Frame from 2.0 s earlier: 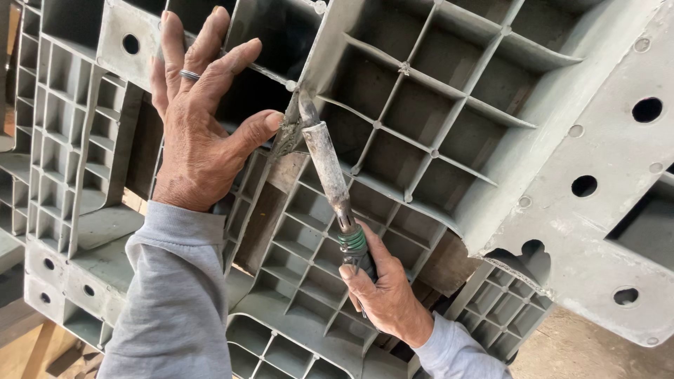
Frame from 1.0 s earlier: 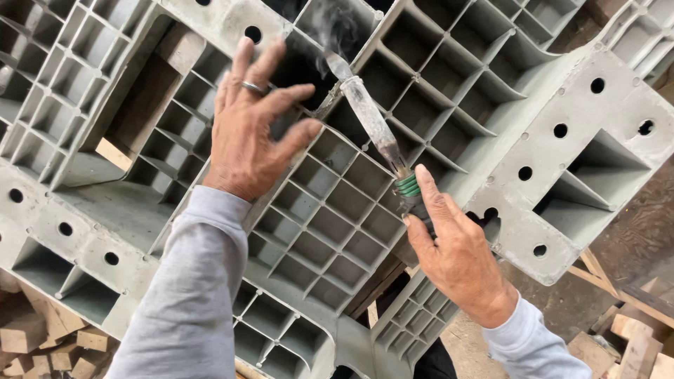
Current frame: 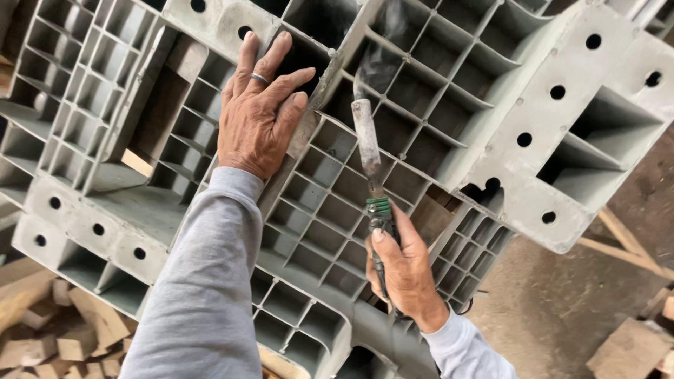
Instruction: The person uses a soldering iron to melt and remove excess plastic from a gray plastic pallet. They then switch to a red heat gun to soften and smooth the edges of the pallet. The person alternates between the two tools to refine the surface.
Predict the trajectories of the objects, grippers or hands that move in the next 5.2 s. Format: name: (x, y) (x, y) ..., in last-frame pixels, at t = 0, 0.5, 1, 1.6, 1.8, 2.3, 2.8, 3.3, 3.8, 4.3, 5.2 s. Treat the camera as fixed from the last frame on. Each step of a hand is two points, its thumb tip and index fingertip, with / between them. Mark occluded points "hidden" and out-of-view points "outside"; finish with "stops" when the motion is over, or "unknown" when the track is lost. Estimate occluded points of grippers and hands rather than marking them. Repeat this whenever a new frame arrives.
soldering iron with green and black handle: (375, 187) (343, 192) (345, 185) (346, 181) (347, 183) (348, 181) (352, 177) (354, 169) (356, 175) (339, 196) (348, 178)
left hand: (306, 97)/(310, 75) (316, 101)/(318, 81) stops
right hand: (377, 235)/(375, 200) (349, 237)/(339, 198) (353, 229)/(341, 191) (356, 225)/(341, 190) (357, 227)/(341, 192) (355, 223)/(345, 186) (357, 222)/(349, 183) (360, 223)/(357, 179) (358, 222)/(360, 184) (342, 240)/(337, 202) (354, 222)/(344, 186)

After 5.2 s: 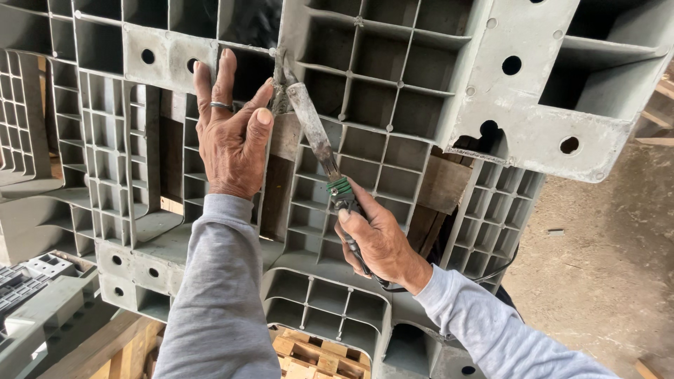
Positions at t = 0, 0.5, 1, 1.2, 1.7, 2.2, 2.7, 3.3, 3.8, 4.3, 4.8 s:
soldering iron with green and black handle: (333, 172) (335, 171) (332, 186) (331, 186) (332, 192) (329, 203) (330, 173) (328, 171) (362, 137) (349, 152) (353, 138)
left hand: (271, 115)/(272, 90) (271, 116)/(273, 89) (271, 116)/(273, 90) (272, 116)/(273, 91) (272, 116)/(273, 91) (271, 116)/(274, 91) (273, 117)/(274, 92) (271, 116)/(272, 92) (226, 115)/(242, 85) (231, 112)/(248, 91) (237, 106)/(255, 91)
right hand: (346, 215)/(337, 178) (345, 212)/(340, 176) (344, 229)/(336, 191) (339, 229)/(335, 190) (346, 232)/(335, 197) (342, 249)/(332, 209) (341, 214)/(334, 178) (341, 218)/(333, 178) (393, 188)/(386, 127) (375, 195)/(362, 141) (368, 187)/(372, 131)

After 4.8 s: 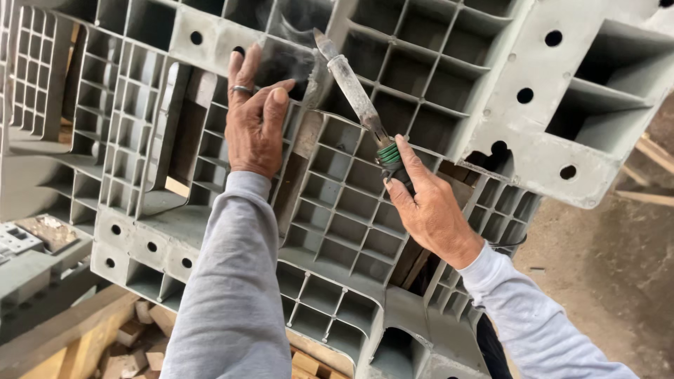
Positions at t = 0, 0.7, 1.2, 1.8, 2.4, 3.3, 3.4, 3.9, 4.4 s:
soldering iron with green and black handle: (380, 137) (357, 165) (357, 166) (355, 166) (350, 183) (349, 188) stops
left hand: (283, 89)/(294, 82) (301, 100)/(307, 89) stops
right hand: (387, 184)/(398, 133) (366, 207)/(365, 170) (367, 203)/(360, 172) (363, 205)/(359, 172) (362, 223)/(353, 190) (358, 225)/(349, 192) stops

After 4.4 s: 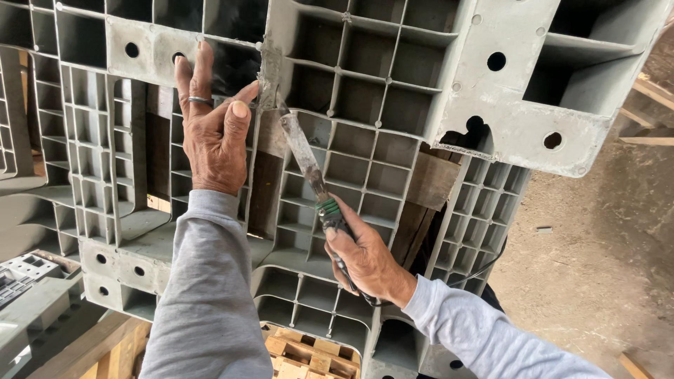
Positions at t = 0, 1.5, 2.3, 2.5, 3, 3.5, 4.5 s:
soldering iron with green and black handle: (321, 193) (319, 205) (313, 196) (309, 210) (263, 258) (233, 254) outside
left hand: (246, 108)/(260, 92) (243, 106)/(259, 92) (171, 113)/(188, 74) (167, 106)/(186, 79) (239, 236)/(203, 224) (368, 331)/(353, 315) (330, 353)/(325, 345)
right hand: (332, 233)/(323, 195) (334, 251)/(323, 209) (359, 226)/(357, 173) (360, 229)/(356, 179) (385, 213)/(353, 214) (372, 179)/(328, 206) outside

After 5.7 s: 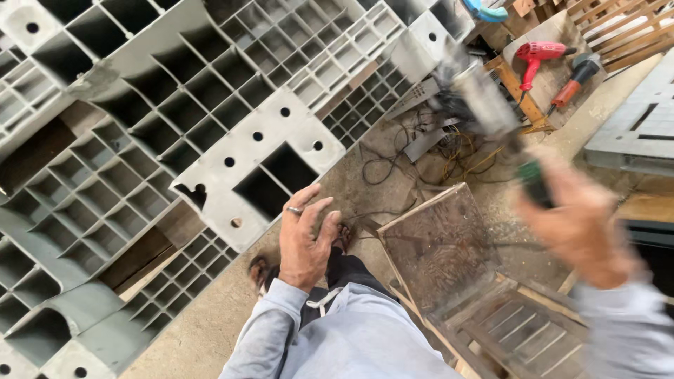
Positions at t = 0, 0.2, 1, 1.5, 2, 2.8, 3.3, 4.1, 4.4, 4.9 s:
soldering iron with green and black handle: (514, 147) (630, 70) outside outside outside outside outside outside outside outside
left hand: (337, 217)/(330, 202) (373, 187)/(363, 170) (469, 31)/(460, 5) outside outside outside (408, 9)/(372, 13) outside/(371, 7) outside/(362, 14) outside/(359, 31)
right hand: (518, 191)/(531, 160) (603, 122)/(625, 81) (534, 2)/outside outside outside outside outside outside outside outside

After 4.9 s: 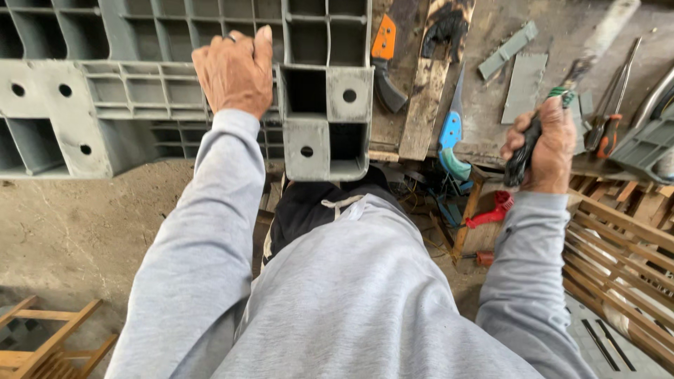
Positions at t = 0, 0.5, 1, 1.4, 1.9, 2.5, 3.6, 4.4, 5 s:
soldering iron with green and black handle: (571, 79) (424, 188) (354, 175) (335, 162) (332, 162) (335, 151) (340, 153) (337, 133) (340, 116)
left hand: (268, 30)/(255, 66) (274, 57)/(262, 63) (256, 49)/(254, 56) (252, 52)/(252, 56) (253, 54)/(252, 57) (249, 62)/(245, 57) (251, 59)/(245, 66) (247, 62)/(243, 71) (232, 47)/(233, 41)
right hand: (556, 101)/(542, 112) (408, 241)/(420, 206) (361, 215)/(371, 173) (339, 205)/(351, 162) (336, 206)/(348, 163) (344, 201)/(355, 147) (351, 212)/(371, 160) (347, 186)/(368, 136) (365, 166)/(367, 104)

